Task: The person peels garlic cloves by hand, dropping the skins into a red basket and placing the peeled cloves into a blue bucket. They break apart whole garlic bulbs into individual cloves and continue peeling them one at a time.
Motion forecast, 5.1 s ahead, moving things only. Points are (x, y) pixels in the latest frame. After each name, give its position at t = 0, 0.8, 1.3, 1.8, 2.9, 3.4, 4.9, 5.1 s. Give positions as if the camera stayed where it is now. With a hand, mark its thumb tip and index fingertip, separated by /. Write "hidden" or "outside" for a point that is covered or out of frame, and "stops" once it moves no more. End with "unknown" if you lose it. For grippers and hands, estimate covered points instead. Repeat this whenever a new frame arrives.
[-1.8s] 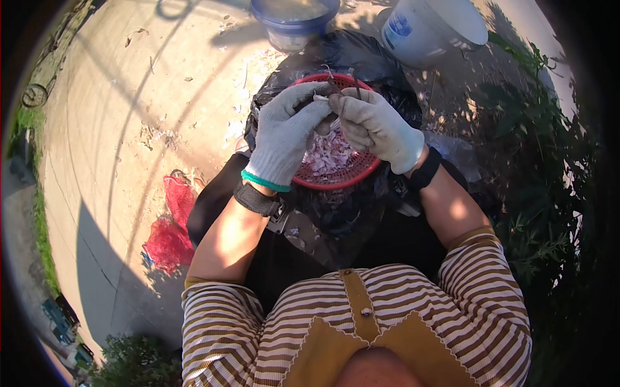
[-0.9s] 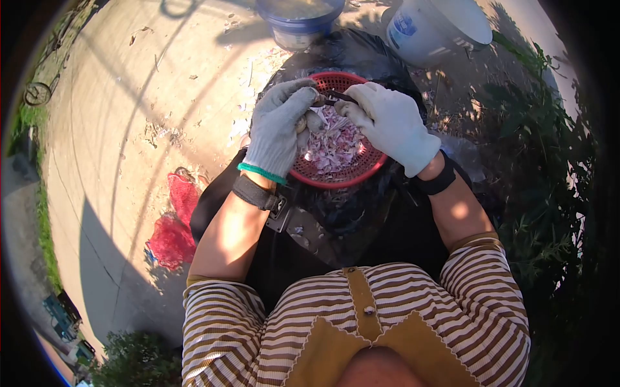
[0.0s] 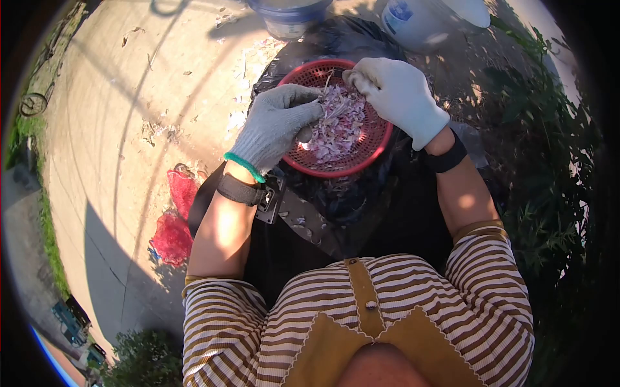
small dark metal snips: (347, 77) (338, 72) (340, 71) (330, 69) outside (327, 62) (323, 86) (328, 84)
small garlic clove: (318, 101) (322, 86) (332, 94) (315, 80) hidden hidden hidden hidden
left hand: (321, 107)/(322, 101) (320, 95)/(322, 88) (321, 97)/(320, 94) (314, 84)/(323, 91) (301, 75)/(304, 87) (292, 66)/(295, 54) (307, 86)/(301, 58) (308, 91)/(302, 72)
right hand: (351, 80)/(357, 78) (328, 86)/(323, 93) (329, 76)/(331, 88) (315, 76)/(321, 84) outside (308, 77)/(311, 82) (325, 90)/(329, 97) (329, 93)/(333, 90)

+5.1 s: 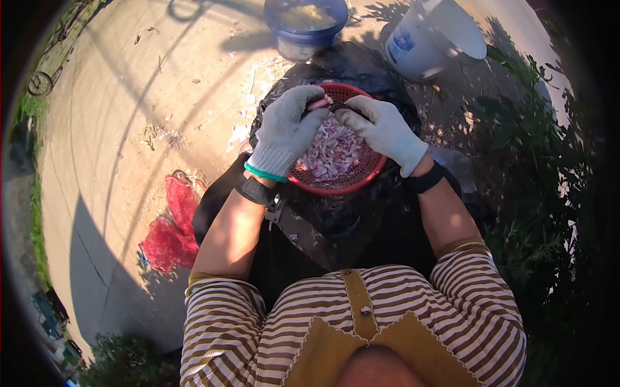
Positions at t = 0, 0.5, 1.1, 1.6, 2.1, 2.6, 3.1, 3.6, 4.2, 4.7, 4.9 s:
small dark metal snips: (340, 106) (340, 118) (337, 139) (344, 121) (343, 120) (343, 121) (348, 123) (345, 128) (352, 121) (346, 134) (347, 130)
pink-skinned garlic clove: (321, 103) (327, 118) (328, 138) (330, 114) (334, 115) (331, 116) (321, 112) (333, 125) (325, 110) (336, 132) (334, 125)
left hand: (323, 111)/(320, 93) (320, 122)/(327, 109) (321, 134)/(331, 133) (322, 105)/(332, 99) (332, 117)/(346, 111) (333, 121)/(343, 109) (327, 123)/(327, 103) (338, 132)/(339, 114) (321, 110)/(330, 105) (334, 136)/(344, 124) (330, 122)/(340, 117)
right hand: (341, 114)/(343, 112) (346, 129)/(344, 116) (348, 146)/(343, 142) (352, 126)/(341, 133) (350, 129)/(340, 133) (353, 133)/(340, 130) (348, 126)/(349, 136) (355, 132)/(352, 140) (354, 128)/(362, 135) (357, 139)/(353, 143) (357, 136)/(353, 141)

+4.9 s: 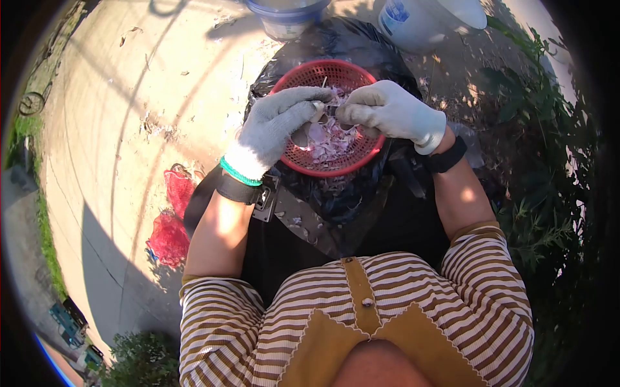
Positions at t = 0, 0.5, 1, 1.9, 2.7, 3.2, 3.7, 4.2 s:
small dark metal snips: (333, 110) (340, 97) (328, 113) (330, 136) (331, 90) (338, 74) (331, 66) (337, 68)
pink-skinned garlic clove: (318, 106) (309, 98) (316, 110) (290, 94) (314, 91) (317, 85) stops
left hand: (311, 104)/(325, 96) (296, 91)/(310, 85) (308, 102)/(320, 100) (278, 75)/(301, 75) (307, 80)/(323, 79) (311, 90)/(320, 97) (295, 81)/(313, 88) (298, 80)/(312, 84)
right hand: (345, 116)/(342, 122) (346, 103)/(345, 110) (340, 117)/(338, 124) (339, 136)/(349, 133) (312, 102)/(310, 94) (322, 79)/(318, 78) (332, 74)/(318, 83) (324, 76)/(314, 83)

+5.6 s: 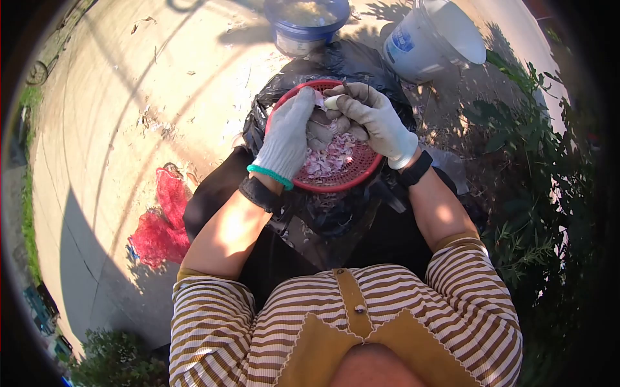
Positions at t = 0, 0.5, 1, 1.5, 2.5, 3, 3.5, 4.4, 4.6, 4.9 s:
small dark metal snips: (356, 91) (363, 88) (364, 104) (361, 105) (376, 107) (392, 104) (398, 98) (389, 109) (378, 105) (392, 99)
pink-skinned garlic clove: (331, 102) (327, 99) (347, 98) (345, 110) hidden hidden hidden hidden hidden hidden
papery garlic bulb: hidden hidden hidden hidden hidden hidden hidden (355, 105) (345, 105) (340, 98)
left hand: (307, 91)/(322, 106) (315, 93)/(319, 99) (295, 81)/(310, 88) (332, 112)/(332, 106) (288, 133)/(285, 130) (318, 109)/(313, 105) (316, 111)/(315, 113) (344, 102)/(352, 100) (333, 96)/(347, 101) (317, 84)/(335, 83)
right hand: (344, 96)/(332, 96) (352, 87)/(342, 89) (357, 87)/(340, 97) (351, 94)/(337, 105) (364, 103)/(362, 111) (379, 100)/(376, 106) (384, 95)/(383, 106) (361, 109)/(355, 111) (352, 111)/(348, 109) (371, 94)/(356, 98)

